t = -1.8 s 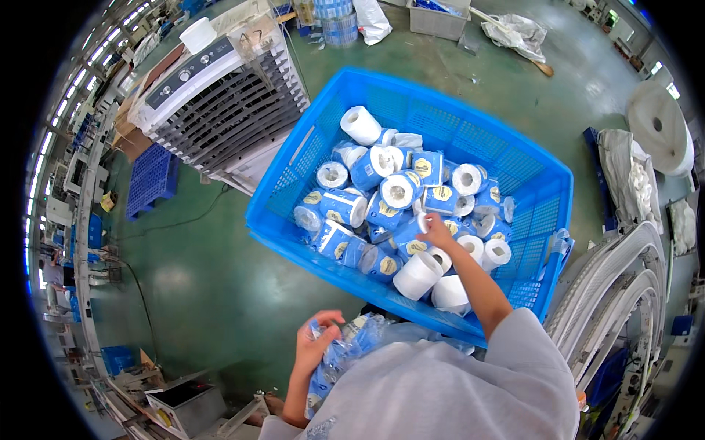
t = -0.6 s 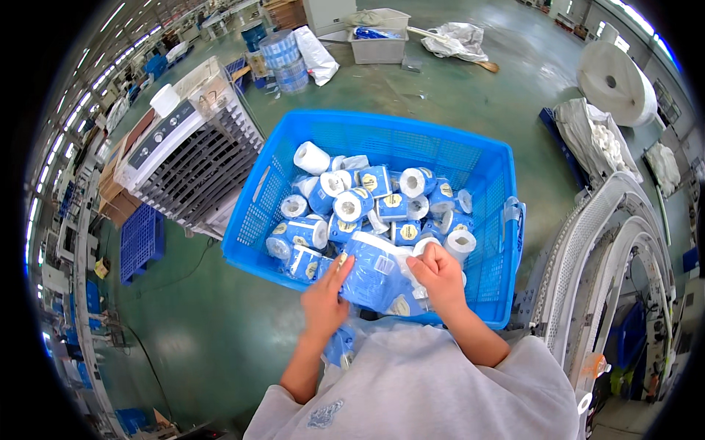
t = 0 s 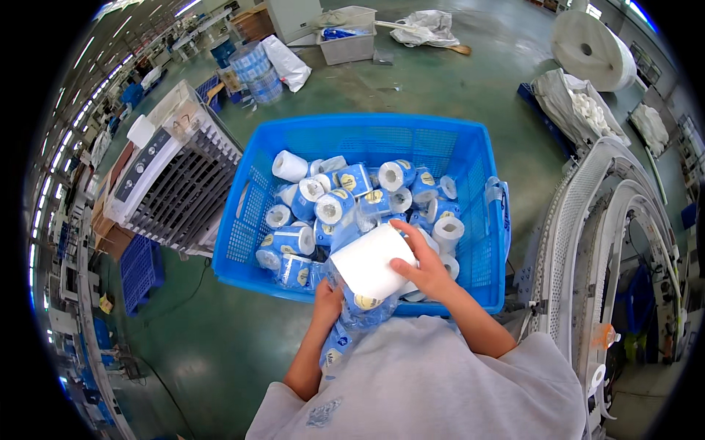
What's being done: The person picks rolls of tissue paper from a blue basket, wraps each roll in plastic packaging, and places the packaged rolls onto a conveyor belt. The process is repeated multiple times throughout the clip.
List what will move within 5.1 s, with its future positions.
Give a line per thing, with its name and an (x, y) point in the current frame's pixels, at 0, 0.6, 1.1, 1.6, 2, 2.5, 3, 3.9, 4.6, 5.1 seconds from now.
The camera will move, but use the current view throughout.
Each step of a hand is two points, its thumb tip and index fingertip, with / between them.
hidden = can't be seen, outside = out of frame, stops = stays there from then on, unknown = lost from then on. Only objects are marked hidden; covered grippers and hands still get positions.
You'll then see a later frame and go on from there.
tissue roll, blue-label batch: (372, 262) (403, 271) (418, 300) (573, 302) (560, 345) (562, 384) hidden hidden hidden hidden
tissue roll, blue-label batch: (334, 207) (334, 207) (334, 207) (334, 207) (334, 207) (347, 207) (381, 227) (394, 267) (426, 267) (570, 287)
bunch of crumpled blue plastic wrappers: (344, 333) (354, 336) (358, 348) (373, 329) (288, 269) (325, 245) (354, 305) (328, 307) (364, 295) (342, 260)
left hand: (343, 278)/(348, 275) (405, 307)/(391, 249) (410, 326)/(409, 262) (395, 326)/(399, 312) (302, 239)/(291, 233) (337, 218)/(333, 208) (367, 262)/(351, 228) (339, 250)/(350, 243) (386, 274)/(384, 250) (335, 232)/(337, 217)
right hand: (395, 256)/(396, 224) (434, 274)/(447, 231) (419, 337)/(435, 262) (561, 299)/(587, 285) (558, 326)/(574, 323) (549, 291)/(562, 278) (382, 264)/(396, 219) (419, 260)/(414, 238) (468, 247)/(456, 235) (579, 299)/(575, 291)

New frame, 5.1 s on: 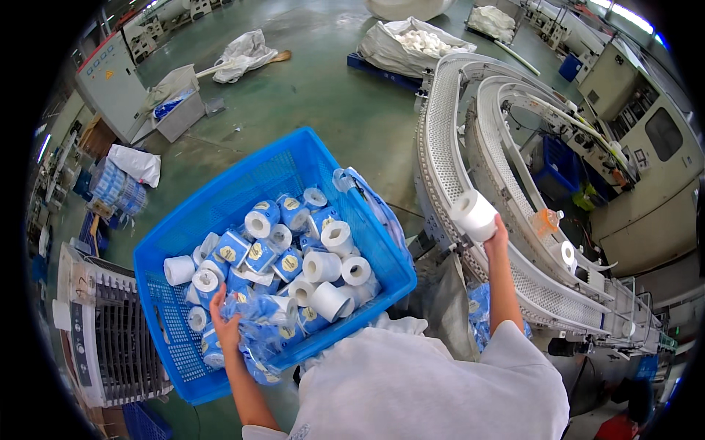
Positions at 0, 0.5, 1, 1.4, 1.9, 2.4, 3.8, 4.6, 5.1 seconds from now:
tissue roll, blue-label batch: (475, 216) (513, 258) (532, 295) (532, 295) hidden hidden hidden hidden hidden
tissue roll in blue wrapper: (212, 334) (212, 334) (211, 329) (226, 320) (243, 333) (254, 343) (253, 322) (273, 342) (301, 325)
bunch of crumpled blue plastic wrappers: (258, 330) (215, 364) (233, 358) (276, 373) (278, 386) (287, 388) (304, 385) (307, 394) (312, 401)
left hand: (236, 312)/(229, 298) (202, 332)/(195, 339) (223, 327)/(211, 327) (248, 322)/(226, 303) (287, 353)/(239, 316) (294, 358)/(254, 315) (292, 345)/(255, 309) (307, 377)/(253, 324) (314, 364)/(260, 320)
right hand: (496, 215)/(487, 210) (520, 256)/(524, 259) (493, 229)/(498, 217) (275, 325)/(263, 282) (284, 350)/(253, 282) (288, 350)/(265, 297) (285, 340)/(271, 275) (324, 351)/(283, 276) (348, 292)/(289, 268)

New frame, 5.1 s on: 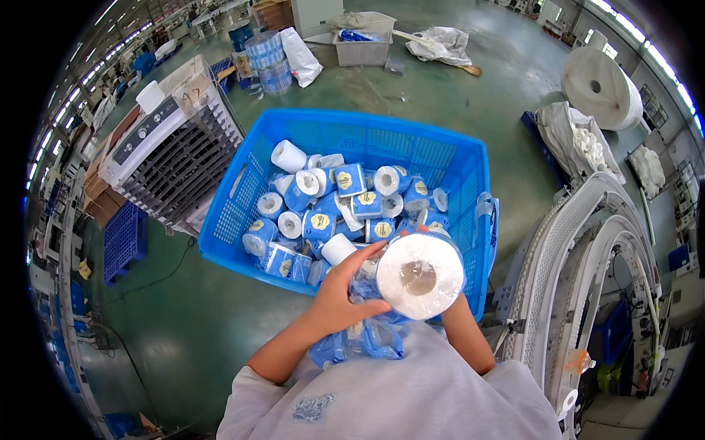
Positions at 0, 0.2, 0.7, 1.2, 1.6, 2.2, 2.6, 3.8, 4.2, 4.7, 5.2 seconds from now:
tissue roll in blue wrapper: (420, 273) (412, 273) (405, 271) (409, 295) (337, 306) (215, 397) (125, 405) hidden hidden (65, 340) (63, 331)
bunch of crumpled blue plastic wrappers: (358, 339) (361, 337) (349, 331) (347, 310) (337, 368) (292, 405) (215, 414) (114, 383) (97, 379) (86, 366) (84, 358)
left hand: (395, 311)/(381, 243) (396, 295)/(384, 246) (394, 281)/(383, 245) (388, 297)/(380, 277) (352, 329)/(309, 272) (292, 377)/(242, 332) (178, 405)/(192, 379) (100, 379)/(108, 375) (86, 370)/(91, 365) (80, 362)/(83, 358) (80, 357)/(82, 354)
right hand: (460, 281)/(419, 229) (457, 274)/(413, 227) (453, 266)/(416, 223) (448, 290)/(437, 231) (391, 291)/(386, 232) (278, 371)/(261, 307) (152, 376)/(146, 333) (85, 354)/(89, 354) (79, 342)/(87, 347) (80, 326)/(84, 336) (76, 318)/(79, 327)

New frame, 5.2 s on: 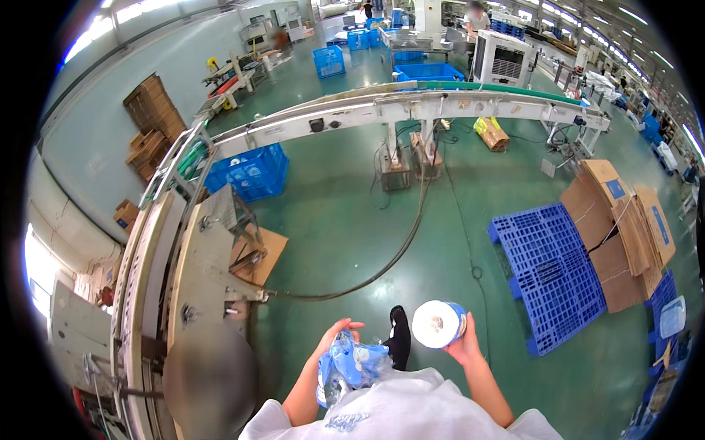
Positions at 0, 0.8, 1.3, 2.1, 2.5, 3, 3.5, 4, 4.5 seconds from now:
tissue roll in blue wrapper: (439, 324) (429, 78) (416, 68) (452, 68) hidden hidden hidden hidden hidden
bunch of crumpled blue plastic wrappers: (350, 365) (361, 187) (370, 192) (385, 201) (449, 300) outside outside hidden hidden
left hand: (348, 319)/(362, 326) (339, 175)/(350, 179) (354, 143)/(363, 144) (349, 205)/(359, 203) (427, 350)/(422, 340) outside outside unknown
right hand: (470, 312)/(444, 311) (447, 100)/(446, 105) (418, 92)/(425, 85) (372, 197)/(372, 213) (436, 311)/(458, 313) outside outside unknown

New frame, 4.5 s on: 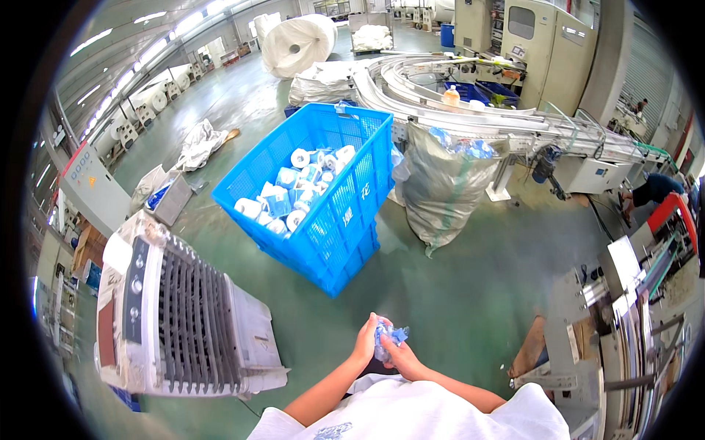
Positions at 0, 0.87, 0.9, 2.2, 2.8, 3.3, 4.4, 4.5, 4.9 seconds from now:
tissue roll in blue wrapper: hidden (317, 130) (317, 130) (303, 140) (360, 74) (405, 75) (553, 131) (567, 139) (604, 154)
bunch of crumpled blue plastic wrappers: (387, 340) (437, 137) (437, 140) (449, 141) stops
left hand: (372, 315)/(387, 324) (378, 175)/(380, 177) (379, 173)/(381, 176) (305, 154)/(291, 160) (350, 106)/(355, 112) (382, 105)/(400, 113) (481, 170)/(483, 176) (483, 173)/(484, 179) (572, 164)/(570, 163)
right hand: (384, 337)/(379, 338) (445, 137)/(445, 129) (443, 142)/(442, 134) (431, 130)/(433, 127) (364, 97)/(362, 92) (411, 97)/(405, 94) (556, 161)/(548, 158) (568, 170)/(561, 166) (602, 186)/(595, 180)

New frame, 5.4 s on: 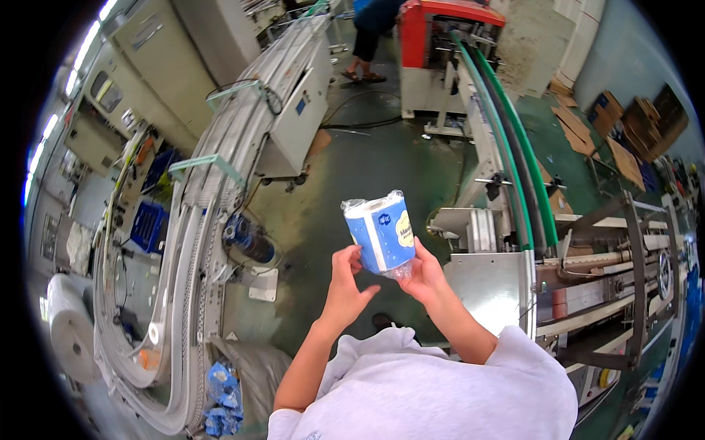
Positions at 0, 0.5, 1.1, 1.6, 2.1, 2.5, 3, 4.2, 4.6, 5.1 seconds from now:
tissue roll in blue wrapper: (380, 233) (529, 171) (534, 203) (540, 221) stops
left hand: (381, 281)/(360, 256) (337, 310)/(329, 293) (340, 330)/(341, 331) (316, 350)/(327, 334) outside outside outside outside outside (334, 420)/(341, 420)
right hand: (420, 236)/(397, 237) (540, 175)/(537, 178) (536, 218)/(540, 227) (317, 398)/(293, 395) outside outside outside unknown

